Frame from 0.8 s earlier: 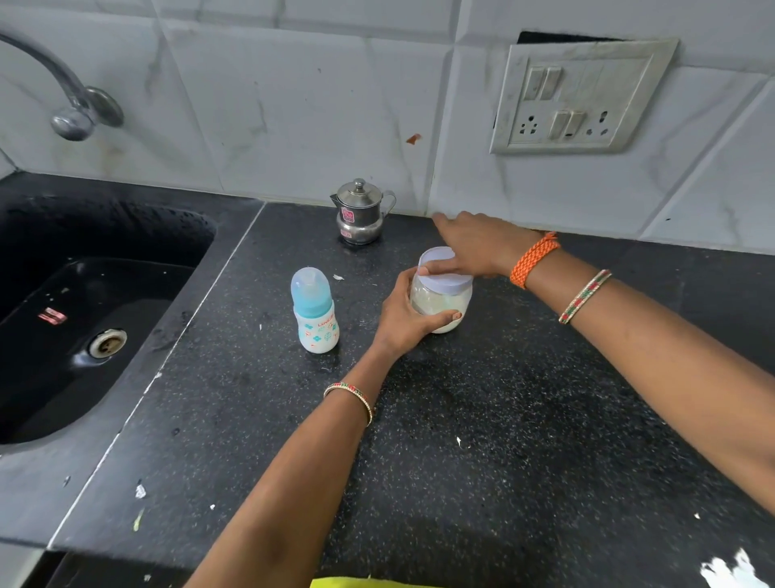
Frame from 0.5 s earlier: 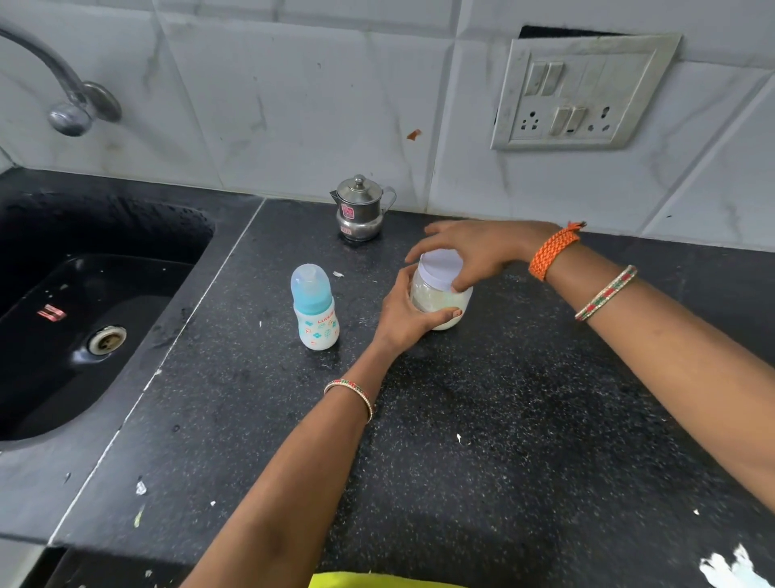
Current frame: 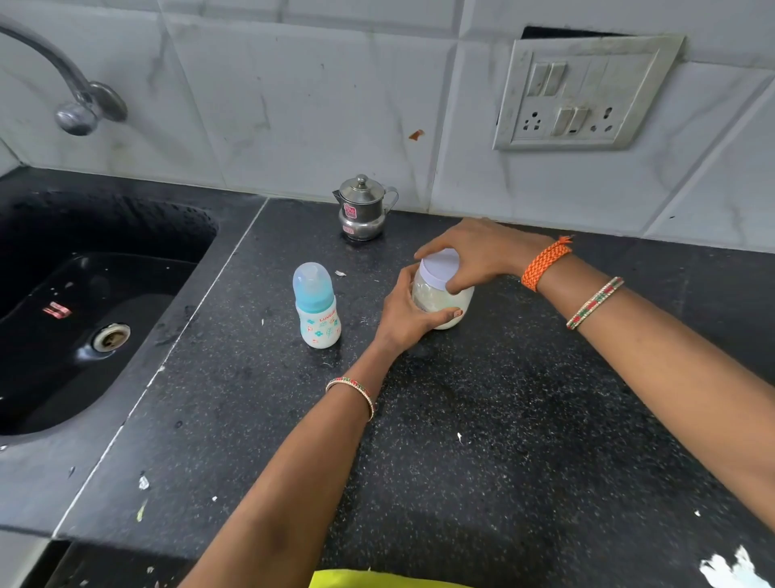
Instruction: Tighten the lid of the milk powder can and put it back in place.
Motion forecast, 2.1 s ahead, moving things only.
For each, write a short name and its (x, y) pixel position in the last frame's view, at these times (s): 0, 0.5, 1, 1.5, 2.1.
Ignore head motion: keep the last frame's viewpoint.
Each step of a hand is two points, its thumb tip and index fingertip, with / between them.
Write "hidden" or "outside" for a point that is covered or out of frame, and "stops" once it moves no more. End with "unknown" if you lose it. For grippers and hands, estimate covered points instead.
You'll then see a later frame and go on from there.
milk powder jar with lavender lid: (442, 290) (443, 289) (448, 221) (431, 209) (428, 214)
left hand: (458, 312)/(425, 267) (460, 313)/(425, 270) (401, 219)/(393, 189) (379, 196)/(390, 184) (286, 320)/(271, 297)
right hand: (451, 288)/(413, 258) (436, 290)/(430, 249) (461, 222)/(436, 186) (436, 210)/(421, 171) (324, 337)/(349, 281)

